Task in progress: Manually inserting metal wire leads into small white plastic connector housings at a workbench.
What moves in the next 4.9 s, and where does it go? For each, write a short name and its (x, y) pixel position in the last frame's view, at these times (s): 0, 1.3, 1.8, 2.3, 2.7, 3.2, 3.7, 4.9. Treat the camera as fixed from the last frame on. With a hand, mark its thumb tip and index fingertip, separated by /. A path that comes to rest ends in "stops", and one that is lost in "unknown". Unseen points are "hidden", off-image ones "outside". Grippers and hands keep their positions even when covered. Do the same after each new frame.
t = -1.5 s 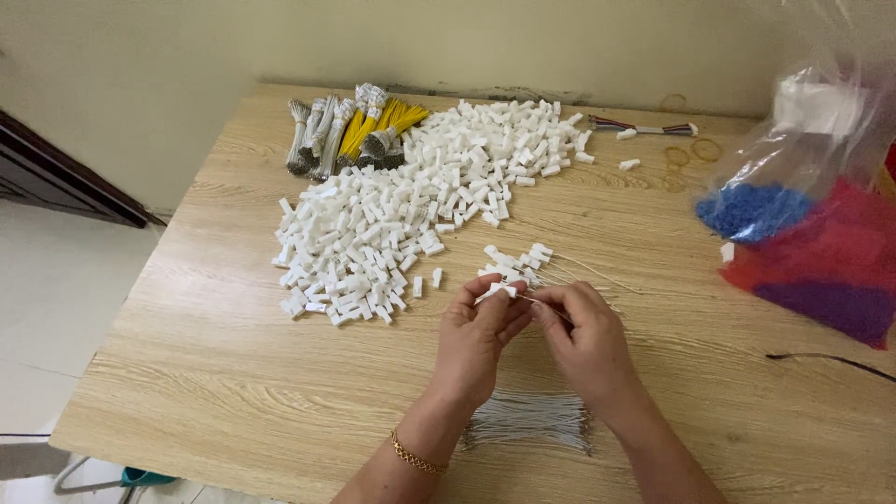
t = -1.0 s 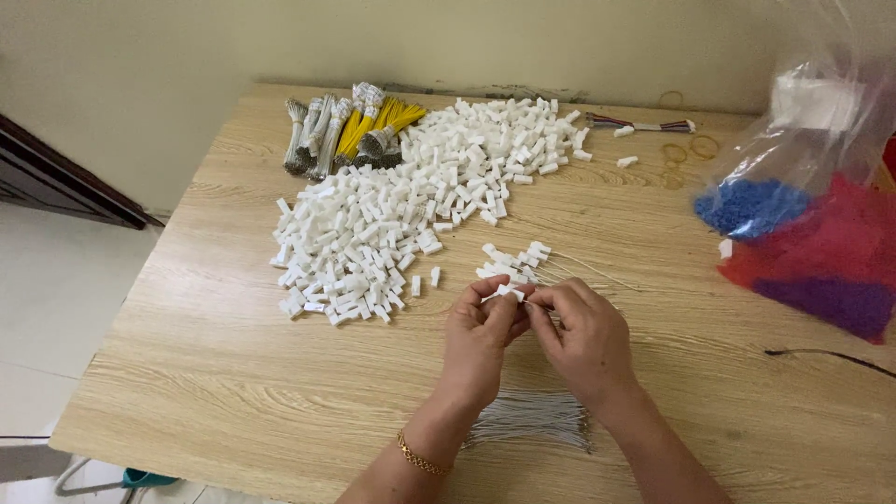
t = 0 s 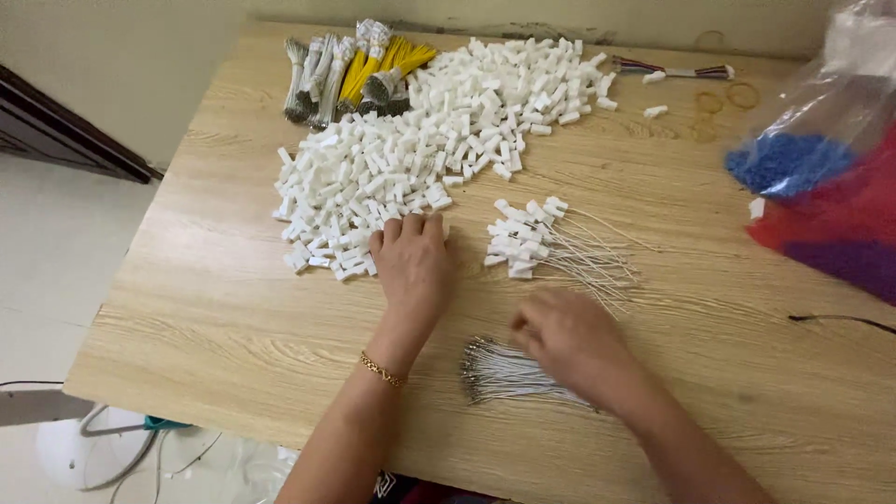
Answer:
left hand: (449, 240)/(438, 220) (514, 279)/(523, 272) (520, 279)/(522, 283) (510, 273)/(518, 266) (512, 277)/(522, 258) (525, 289)/(533, 265) (509, 266)/(505, 257) (505, 263)/(490, 245)
right hand: (508, 340)/(522, 334) (549, 288)/(544, 289) (542, 291)/(542, 287) (552, 286)/(550, 281) (552, 287)/(551, 282) (547, 285)/(547, 282) (539, 298)/(544, 288) (546, 271)/(541, 271)

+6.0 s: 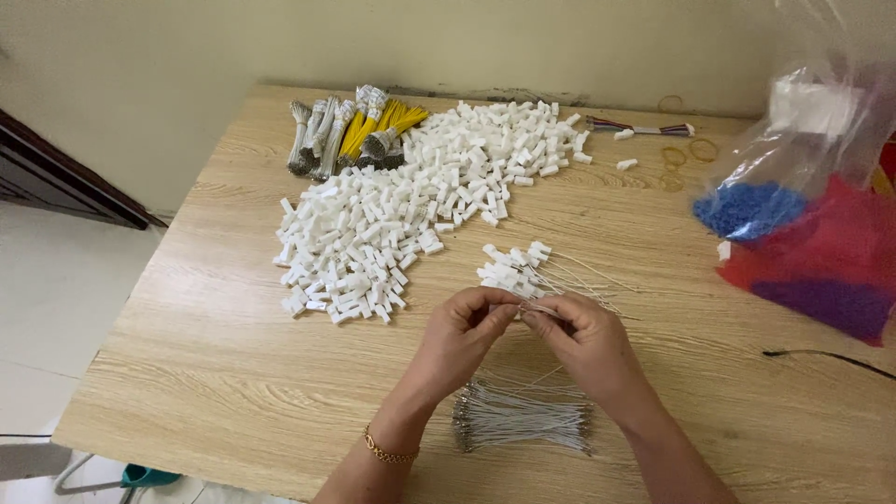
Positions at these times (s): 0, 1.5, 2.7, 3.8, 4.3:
small bunch of white wire leads: (546, 312) (546, 316) (537, 311) (551, 286) (540, 304)
left hand: (511, 310)/(518, 305) (502, 307)/(508, 299) (514, 302)/(521, 303) (437, 266)/(436, 260) (499, 301)/(508, 292)
right hand: (529, 319)/(525, 310) (535, 322)/(536, 311) (531, 316)/(535, 311) (557, 297)/(562, 295) (542, 318)/(539, 312)

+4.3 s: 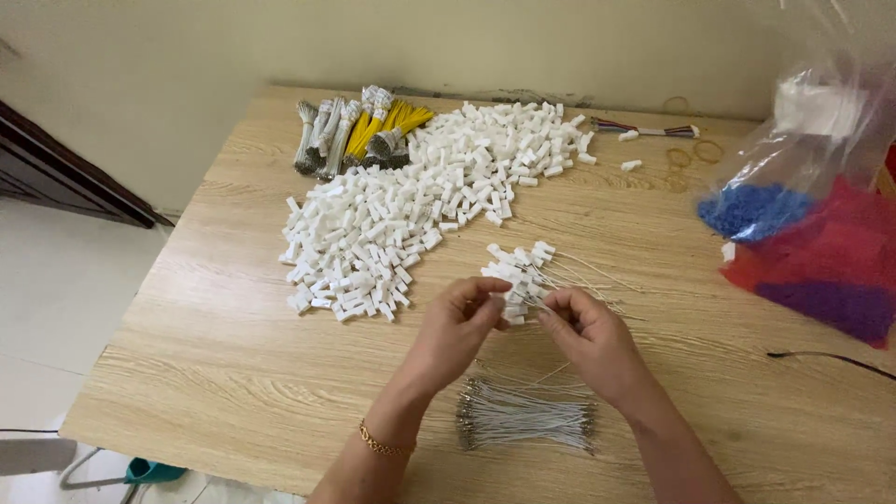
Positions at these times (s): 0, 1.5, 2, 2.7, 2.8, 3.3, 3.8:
white plastic connector housing: (503, 295) (511, 299) (512, 300) (518, 305) (517, 305) (518, 307) (489, 300)
left hand: (500, 300)/(510, 291) (495, 292)/(506, 293) (495, 291)/(507, 300) (507, 298)/(514, 303) (509, 299)/(512, 304) (508, 298)/(512, 303) (503, 301)/(485, 282)

